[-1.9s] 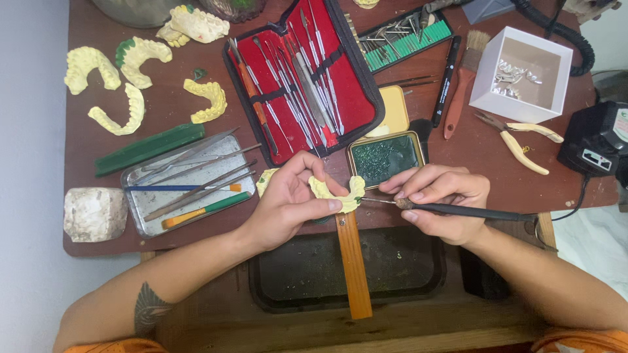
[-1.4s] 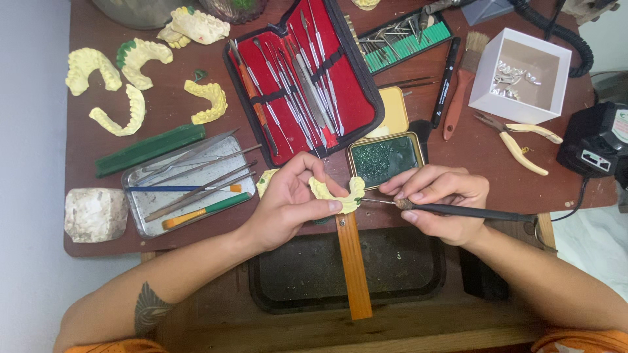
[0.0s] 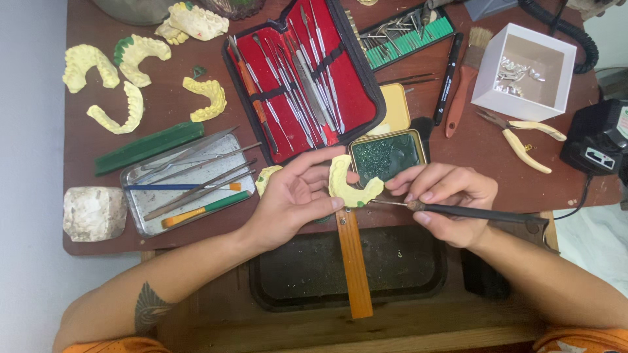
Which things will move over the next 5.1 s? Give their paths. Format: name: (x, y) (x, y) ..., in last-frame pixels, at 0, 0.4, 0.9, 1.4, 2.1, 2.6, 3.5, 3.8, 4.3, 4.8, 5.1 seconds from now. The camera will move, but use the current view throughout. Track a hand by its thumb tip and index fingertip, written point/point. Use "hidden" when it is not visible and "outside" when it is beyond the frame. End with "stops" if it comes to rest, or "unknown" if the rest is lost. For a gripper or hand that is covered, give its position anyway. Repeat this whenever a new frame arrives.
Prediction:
yellow dental cast with green wax spot: (346, 191) (345, 190) (345, 191) (345, 191) (345, 192) (344, 192) (344, 192) (344, 193) (339, 200) (344, 203) (347, 204)
black electric wax pen: (463, 212) (449, 217) (446, 221) (446, 221) (446, 221) (445, 220) (446, 221) (449, 217) (487, 186) (475, 194) (470, 190)
left hand: (345, 207)/(345, 150) (343, 203)/(346, 147) (344, 205)/(347, 149) (345, 205)/(348, 150) (345, 205)/(348, 149) (345, 206)/(348, 150) (347, 208)/(350, 151) (346, 208)/(349, 151) (346, 221)/(336, 158) (339, 217)/(346, 158) (339, 213)/(354, 163)
right hand: (414, 218)/(424, 202) (395, 215)/(407, 207) (387, 217)/(400, 211) (389, 218)/(400, 211) (388, 217)/(399, 210) (388, 217)/(399, 210) (388, 217)/(399, 210) (392, 215)/(403, 207) (443, 179)/(457, 170) (415, 175)/(434, 172) (407, 171)/(424, 171)

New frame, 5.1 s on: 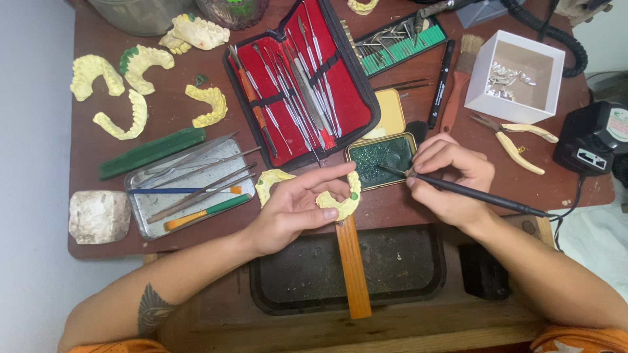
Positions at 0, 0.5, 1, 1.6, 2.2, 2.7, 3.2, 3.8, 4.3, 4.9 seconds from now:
yellow dental cast with green wax spot: (343, 205) (342, 191) (335, 190) (341, 196) (338, 194) (331, 193) (336, 200) (343, 199) (313, 199) (336, 207)
left hand: (336, 213)/(350, 165) (328, 188)/(344, 188) (331, 200)/(333, 184) (343, 209)/(348, 186) (341, 208)/(321, 176) (338, 206)/(312, 189) (342, 219)/(319, 197) (338, 205)/(333, 190) (301, 171)/(321, 165) (341, 218)/(340, 199)

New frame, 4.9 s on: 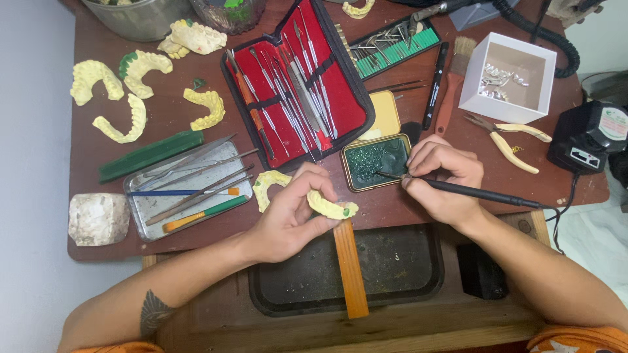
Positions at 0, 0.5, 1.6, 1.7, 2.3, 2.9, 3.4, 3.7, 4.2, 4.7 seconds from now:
yellow dental cast with green wax spot: (332, 207) (326, 188) (341, 202) (341, 202) (339, 197) (342, 201) stops
left hand: (337, 218)/(336, 198) (325, 195)/(333, 174) (344, 215)/(340, 198) (344, 216)/(340, 197) (341, 212)/(340, 188) (344, 216)/(342, 196) stops

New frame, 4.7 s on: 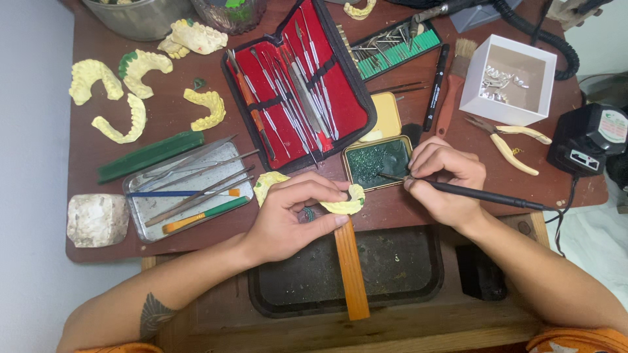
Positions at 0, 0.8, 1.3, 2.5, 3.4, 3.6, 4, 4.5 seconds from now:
black electric wax pen: (460, 190) (461, 190) (462, 190) (455, 211) (445, 210) stops
right hand: (402, 172)/(413, 178) (403, 173)/(415, 177) (403, 173)/(415, 178) (405, 212)/(418, 204) (401, 217)/(412, 205) stops

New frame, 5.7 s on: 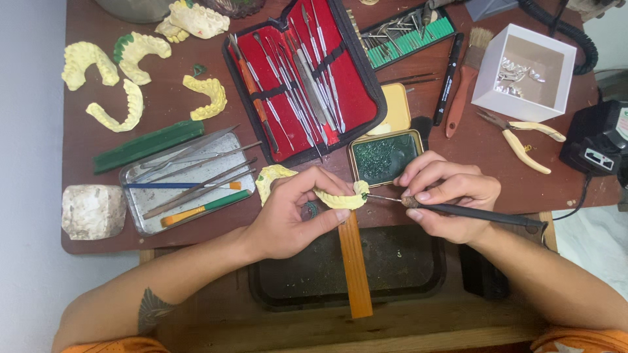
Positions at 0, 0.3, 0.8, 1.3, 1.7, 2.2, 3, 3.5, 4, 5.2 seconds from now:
black electric wax pen: (455, 210) (455, 210) (456, 210) (457, 207) (457, 208) (458, 209) (457, 208) (458, 207) (458, 208) (477, 190)
left hand: (344, 212)/(341, 199) (345, 213)/(340, 200) (346, 214)/(341, 201) (346, 214)/(341, 201) (346, 214)/(343, 201) (346, 215)/(343, 202) (346, 215)/(343, 202) (347, 216)/(344, 203) (349, 218)/(344, 205) (348, 224)/(350, 232)
right hand: (406, 212)/(418, 204) (405, 212)/(418, 202) (405, 213)/(418, 203) (407, 211)/(418, 201) (406, 213)/(417, 202) (406, 212)/(416, 201) (406, 212)/(417, 202) (408, 208)/(419, 200) (407, 209)/(418, 201) (435, 190)/(449, 177)

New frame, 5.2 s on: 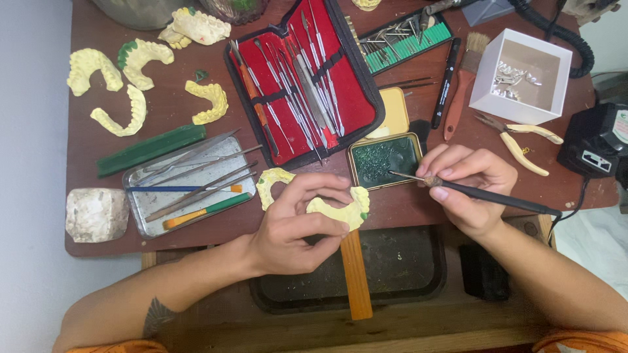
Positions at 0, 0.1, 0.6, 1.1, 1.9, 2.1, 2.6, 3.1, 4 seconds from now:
yellow dental cast with green wax spot: (343, 214) (343, 213) (334, 226) (333, 226) (339, 206) (342, 207) (348, 210) (342, 202) (345, 204)
black electric wax pen: (474, 192) (474, 192) (471, 186) (471, 187) (468, 185) (469, 192) (460, 190) stops
left hand: (347, 226)/(349, 233) (348, 227)/(347, 232) (345, 233)/(336, 249) (338, 229)/(336, 247) (346, 239)/(343, 174) (347, 237)/(349, 178) (351, 233)/(352, 194) (351, 218)/(360, 195) (349, 216)/(361, 197)
right hand: (434, 192)/(447, 179) (431, 190)/(444, 177) (427, 180)/(440, 168) (425, 179)/(438, 170) (419, 179)/(433, 168) (411, 180)/(427, 173) (402, 177)/(412, 176) stops

